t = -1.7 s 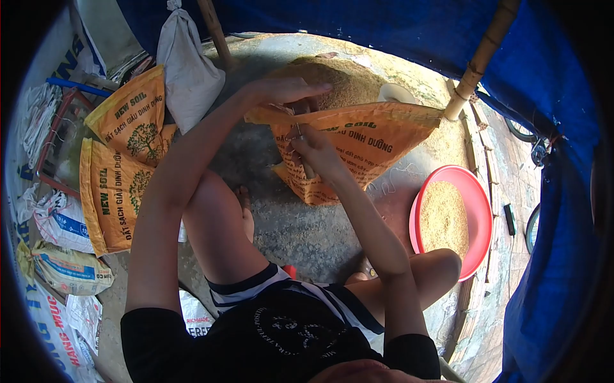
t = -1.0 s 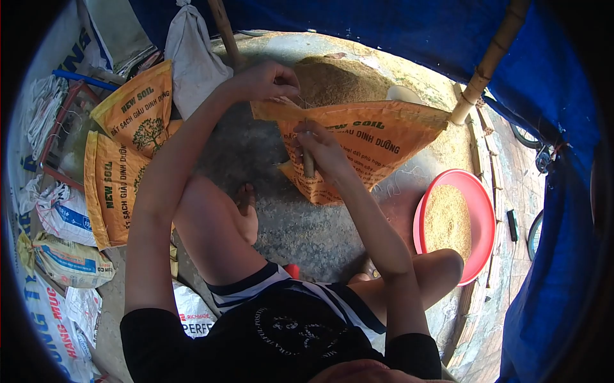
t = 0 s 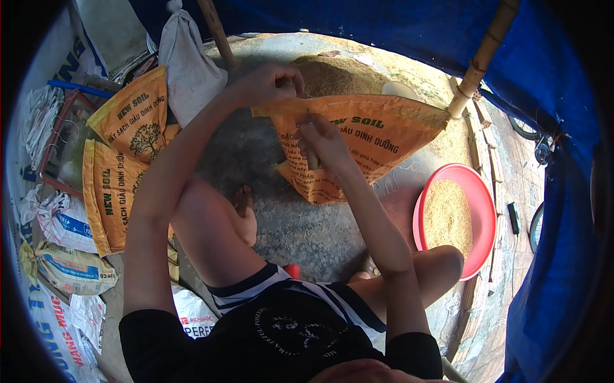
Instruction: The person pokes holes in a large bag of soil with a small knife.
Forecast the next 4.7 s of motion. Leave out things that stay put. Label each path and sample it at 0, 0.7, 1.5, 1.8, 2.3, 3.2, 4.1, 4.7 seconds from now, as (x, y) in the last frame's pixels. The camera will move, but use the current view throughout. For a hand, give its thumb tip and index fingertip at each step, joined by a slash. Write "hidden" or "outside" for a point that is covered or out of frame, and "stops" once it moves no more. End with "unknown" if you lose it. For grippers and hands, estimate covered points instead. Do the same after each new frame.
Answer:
small wooden-handled knife (awl): (310, 142) (314, 121) (318, 126) (309, 124) (331, 116) (322, 115) (323, 110) (316, 111)
left hand: (296, 98)/(298, 93) (309, 94)/(304, 81) (303, 96)/(298, 85) (294, 82)/(290, 73) (298, 99)/(297, 86) (293, 92)/(288, 86) (298, 116)/(294, 111) (286, 119)/(285, 113)
right hand: (302, 126)/(298, 122) (310, 118)/(306, 119) (302, 134)/(312, 131) (303, 131)/(314, 121) (320, 119)/(326, 115) (311, 119)/(316, 113) (306, 108)/(306, 107) (296, 109)/(299, 110)

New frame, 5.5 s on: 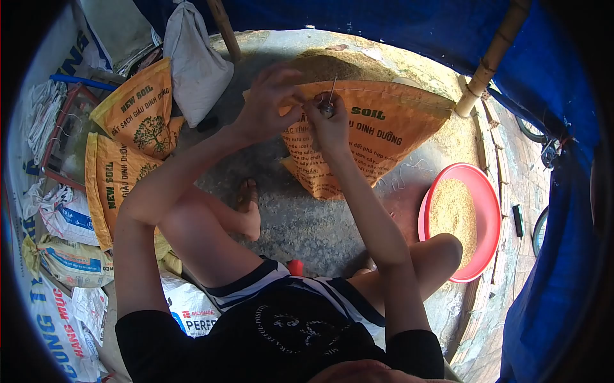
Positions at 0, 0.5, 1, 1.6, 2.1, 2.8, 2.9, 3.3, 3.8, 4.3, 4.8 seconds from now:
large orange New Soil bag: (355, 133) (354, 133) (351, 137) (354, 137) (355, 134) (348, 139) (347, 139) (349, 136) (360, 129) (384, 134) (382, 134)
small wooden-handled knife (awl): (327, 105) (327, 107) (308, 113) (292, 137) (294, 133) (344, 102) (392, 75) (447, 128) (449, 135) (469, 139) (466, 139)
left hand: (298, 108)/(299, 99) (292, 103)/(288, 99) (264, 113)/(262, 109) (325, 79)/(309, 97) (269, 44)/(271, 62) (280, 102)/(286, 97) (279, 100)/(282, 96) (285, 100)/(282, 97) (300, 77)/(295, 76) (332, 87)/(329, 78) (321, 86)/(320, 82)
right hand: (307, 104)/(319, 99) (306, 106)/(318, 100) (296, 109)/(300, 100) (286, 135)/(287, 126) (287, 132)/(288, 122) (324, 96)/(328, 88) (378, 74)/(386, 65) (442, 98)/(433, 104) (459, 104)/(452, 111) (482, 114)/(473, 121) (481, 114)/(472, 118)

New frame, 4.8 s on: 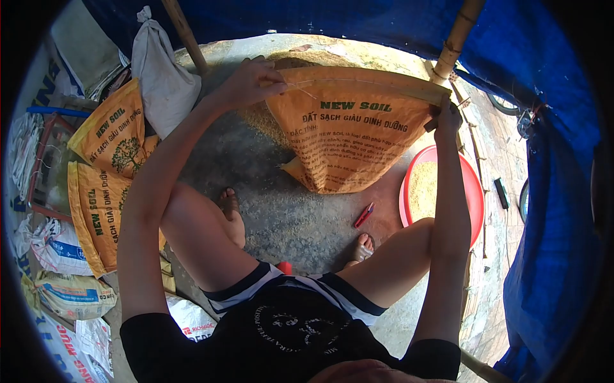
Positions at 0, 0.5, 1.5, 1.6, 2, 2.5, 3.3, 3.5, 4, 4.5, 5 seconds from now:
small wooden-handled knife (awl): (434, 121) (435, 124) (309, 107) (310, 110) (305, 113) (306, 111) (305, 125) (305, 124) (301, 125) (303, 127) (305, 129)
left hand: (281, 89)/(280, 85) (249, 61)/(258, 48) (286, 85)/(284, 72) (286, 86)/(287, 70) (283, 89)/(285, 71) (293, 83)/(290, 73) (304, 61)/(315, 87) (308, 65)/(307, 97) (284, 91)/(282, 90) (294, 87)/(293, 83) (291, 96)/(291, 99)
right hand: (445, 94)/(437, 100) (447, 99)/(439, 106) (306, 113)/(303, 104) (307, 118)/(305, 107) (302, 122)/(299, 110) (304, 112)/(296, 108) (293, 134)/(297, 122) (296, 135)/(299, 121) (291, 129)/(293, 121) (291, 129)/(290, 124) (301, 132)/(292, 123)

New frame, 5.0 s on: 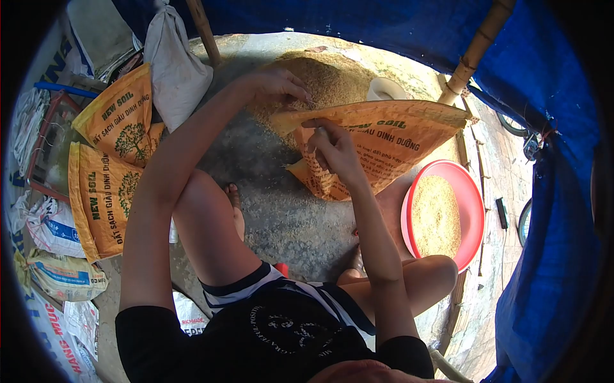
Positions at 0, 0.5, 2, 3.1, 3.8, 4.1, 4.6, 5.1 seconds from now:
small wooden-handled knife (awl): (319, 134) (320, 138) (338, 126) (354, 139) (337, 122) (349, 121) (335, 125) (335, 126)
left hand: (308, 98)/(307, 101) (308, 111)/(303, 99) (310, 95)/(307, 80) (302, 95)/(302, 78) (308, 106)/(303, 92) (307, 113)/(305, 98) (293, 119)/(293, 114) (301, 135)/(302, 122)
right hand: (315, 137)/(307, 126) (314, 125)/(309, 118) (345, 122)/(334, 128) (348, 145)/(351, 145) (323, 123)/(324, 116) (335, 116)/(325, 114) (319, 126)/(318, 124) (319, 127)/(319, 127)

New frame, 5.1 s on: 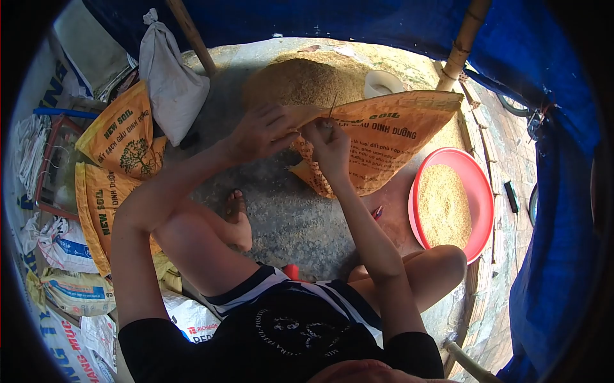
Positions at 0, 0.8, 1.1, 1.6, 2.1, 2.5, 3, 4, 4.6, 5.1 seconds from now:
large orange New Soil bag: (366, 141) (360, 144) (362, 143) (363, 140) (359, 141) (360, 139) (356, 138) (352, 141) (358, 135) (356, 136)
small wooden-handled knife (awl): (327, 124) (327, 127) (331, 127) (333, 128) (330, 129) (331, 127) (329, 126) (309, 133) (303, 135) (304, 129)
left hand: (294, 136)/(292, 123) (296, 109)/(301, 100) (303, 109)/(307, 104) (300, 102)/(300, 98) (300, 100)/(301, 99) (291, 89)/(293, 83) (269, 76)/(276, 72) (277, 88)/(277, 79) (283, 99)/(285, 89) (282, 100)/(282, 89)
right hand: (310, 126)/(311, 126) (311, 126)/(311, 123) (316, 127)/(315, 124) (318, 128)/(317, 124) (313, 128)/(314, 125) (314, 128)/(315, 126) (314, 125)/(313, 123) (293, 137)/(292, 138) (300, 141)/(303, 135) (305, 135)/(306, 129)

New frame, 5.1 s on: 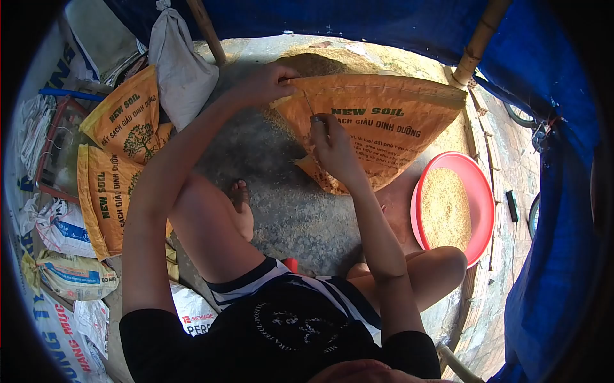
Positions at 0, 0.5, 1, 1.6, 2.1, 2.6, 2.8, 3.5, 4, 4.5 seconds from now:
small wooden-handled knife (awl): (316, 121) (314, 119) (317, 119) (316, 120) (315, 123) (307, 134) (307, 139) (309, 139) (307, 148) (311, 147)
left hand: (295, 91)/(295, 80) (299, 93)/(306, 82) (298, 97)/(298, 83) (296, 96)/(296, 85) (304, 95)/(303, 86) (305, 67)/(307, 71) (318, 72)/(329, 87) (304, 106)/(306, 107) (295, 101)/(297, 96) (294, 95)/(293, 90)
right hand: (316, 127)/(317, 121) (318, 122)/(306, 122) (321, 137)/(326, 119) (318, 131)/(322, 121) (319, 117)/(304, 118) (302, 139)/(304, 129) (305, 144)/(303, 136) (305, 140)/(303, 135) (301, 143)/(296, 131) (309, 129)/(308, 129)

